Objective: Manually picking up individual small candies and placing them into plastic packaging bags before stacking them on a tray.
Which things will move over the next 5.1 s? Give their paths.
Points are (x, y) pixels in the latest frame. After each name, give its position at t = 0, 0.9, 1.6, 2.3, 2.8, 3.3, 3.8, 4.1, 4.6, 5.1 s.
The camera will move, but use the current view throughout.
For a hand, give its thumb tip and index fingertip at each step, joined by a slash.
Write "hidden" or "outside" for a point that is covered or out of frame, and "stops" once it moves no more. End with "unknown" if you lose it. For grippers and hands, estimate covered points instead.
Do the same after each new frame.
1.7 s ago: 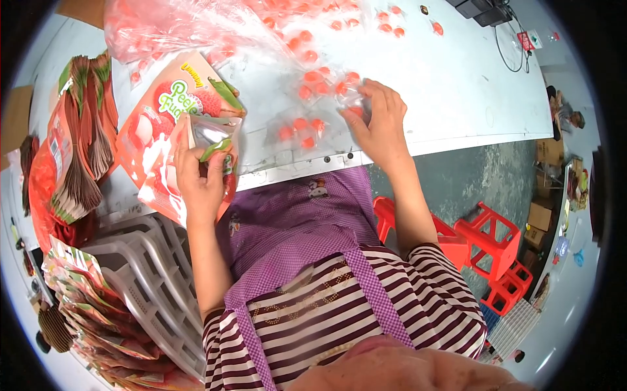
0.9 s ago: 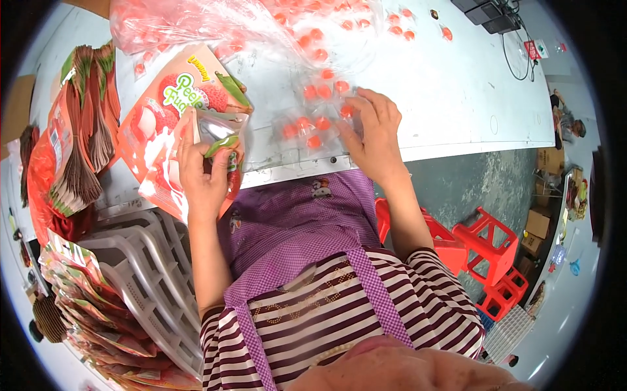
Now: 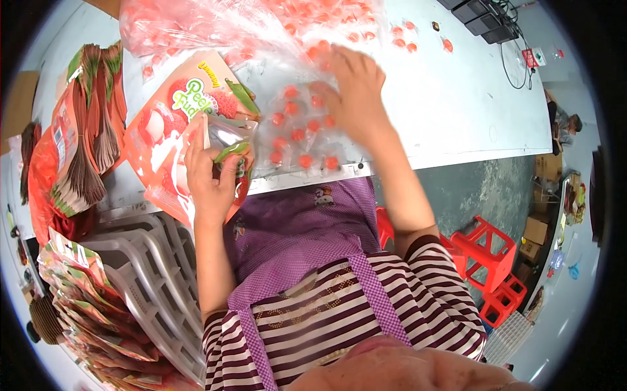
red printed candy pouch: (208, 168) (204, 173) (203, 171) (203, 172) (210, 169) (208, 170) (204, 169) (221, 163) (213, 167) (222, 173)
handful of wrapped red candies: hidden (345, 108) (347, 98) (351, 103) (348, 107) (346, 102) (354, 110) (360, 109) (265, 123) (256, 131)
left hand: (231, 155)/(218, 157) (229, 156)/(216, 157) (229, 156)/(216, 157) (229, 154)/(219, 155) (231, 152)/(221, 151) (231, 153)/(220, 153) (227, 156)/(219, 148) (225, 156)/(220, 152) (257, 161)/(256, 154) (249, 157)/(246, 150)
right hand: (314, 91)/(315, 59) (311, 69)/(305, 58) (347, 96)/(343, 82) (358, 110)/(353, 81) (331, 134)/(333, 94) (344, 122)/(340, 79) (339, 119)/(341, 106) (342, 105)/(353, 107) (249, 113)/(257, 119) (257, 114)/(251, 115)

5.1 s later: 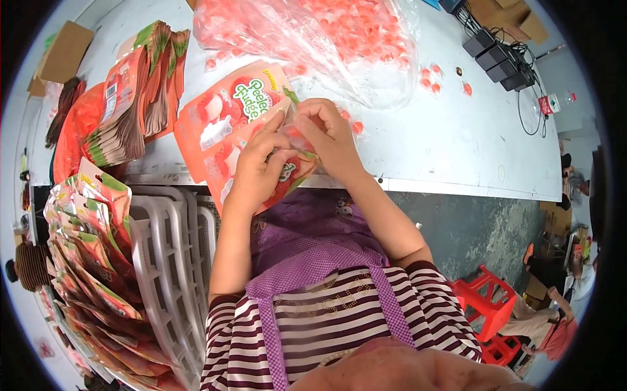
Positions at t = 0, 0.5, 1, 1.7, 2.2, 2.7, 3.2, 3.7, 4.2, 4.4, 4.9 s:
red printed candy pouch: (263, 161) (267, 179) (261, 220) (244, 209) (276, 135) (281, 131) (276, 120) (246, 124) (260, 122) (268, 126) (295, 134)
handful of wrapped red candies: (336, 127) (336, 127) (336, 127) (321, 131) (357, 117) (315, 112) (282, 120) hidden hidden hidden hidden
handful of wrapped red candies: (348, 158) (348, 158) (348, 158) (348, 158) (348, 158) (348, 158) (348, 158) (359, 142) (351, 142) (356, 145) (358, 112)
left hand: (288, 154)/(288, 146) (282, 175)/(282, 170) (241, 221)/(241, 215) (220, 235)/(217, 211) (268, 154)/(268, 156) (297, 140)/(300, 135) (265, 133)/(264, 132) (237, 143)/(227, 138) (247, 142)/(239, 139) (257, 142)/(254, 142) (298, 147)/(299, 142)
right hand: (304, 118)/(298, 119) (302, 219)/(297, 179) (274, 271)/(270, 238) (320, 142)/(320, 124) (345, 110)/(350, 115) (307, 98)/(316, 94) (311, 127)/(308, 110) (325, 153)/(321, 135) (344, 166)/(343, 135) (347, 156)/(350, 143) (374, 90)/(361, 90)

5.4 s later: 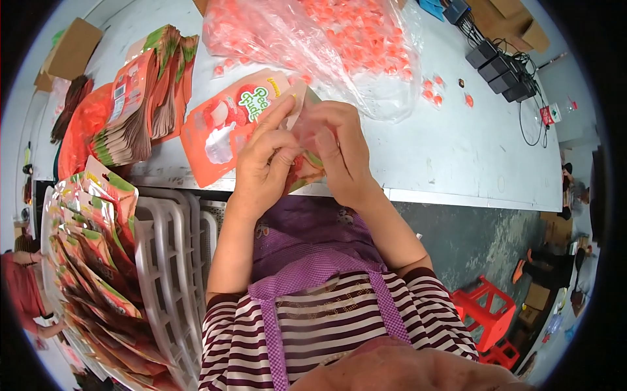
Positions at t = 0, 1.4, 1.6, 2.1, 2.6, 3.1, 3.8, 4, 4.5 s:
red printed candy pouch: (292, 139) (300, 239) (303, 235) (307, 255) (321, 222) (298, 203) (297, 209) (282, 210) (281, 223)
left hand: (293, 146)/(293, 145) (299, 233)/(300, 237) (303, 236)/(303, 242) (315, 254)/(319, 250) (311, 258)/(310, 203) (263, 222)/(266, 206) (275, 215)/(269, 203) (273, 219)/(269, 208) (277, 232)/(272, 221)
right hand: (320, 129)/(318, 115) (333, 249)/(328, 246) (332, 257)/(328, 250) (334, 270)/(323, 265) (331, 237)/(315, 217) (335, 203)/(351, 166) (338, 183)/(352, 177) (319, 203)/(327, 178) (299, 217)/(300, 209)

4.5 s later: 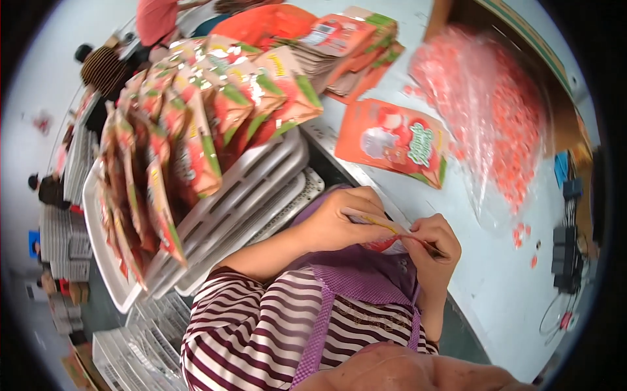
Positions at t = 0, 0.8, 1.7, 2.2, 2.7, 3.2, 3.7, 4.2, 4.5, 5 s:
red printed candy pouch: (390, 235) (354, 248) (71, 169) (104, 173) hidden hidden hidden hidden hidden hidden
thin stack of red printed pouches: (394, 139) (394, 139) (394, 139) (394, 139) (393, 136) (394, 139) (383, 151) (384, 151) (388, 152) (380, 184)
left hand: (383, 238)/(387, 228) (314, 256)/(325, 229) (75, 184)/(71, 179) (100, 183)/(98, 176) (81, 179)/(90, 172) (42, 206)/(45, 179) (342, 198)/(335, 160) (365, 132)/(349, 110) (364, 154)/(359, 132) (349, 200)/(355, 170)
right hand: (402, 241)/(410, 237) (392, 256)/(401, 251) (397, 220)/(389, 216) (394, 206)/(390, 208) (408, 191)/(409, 183) (420, 156)/(455, 137) (409, 182)/(441, 150) (411, 183)/(444, 156) (420, 183)/(455, 161) (423, 187)/(436, 166)

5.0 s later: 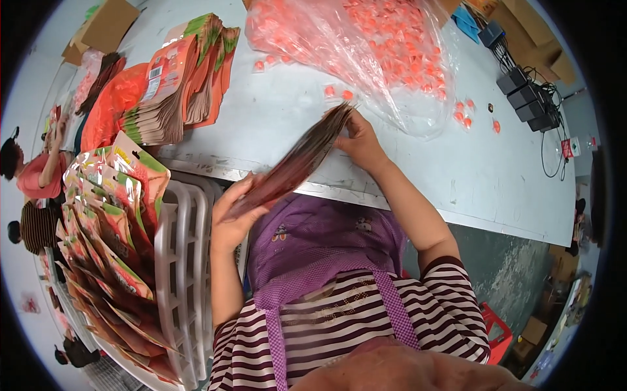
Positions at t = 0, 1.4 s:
thin stack of red printed pouches: (294, 164) (292, 115)
left hand: (264, 210)/(250, 181) (257, 129)/(223, 103)
right hand: (328, 143)/(326, 115) (344, 110)/(348, 102)

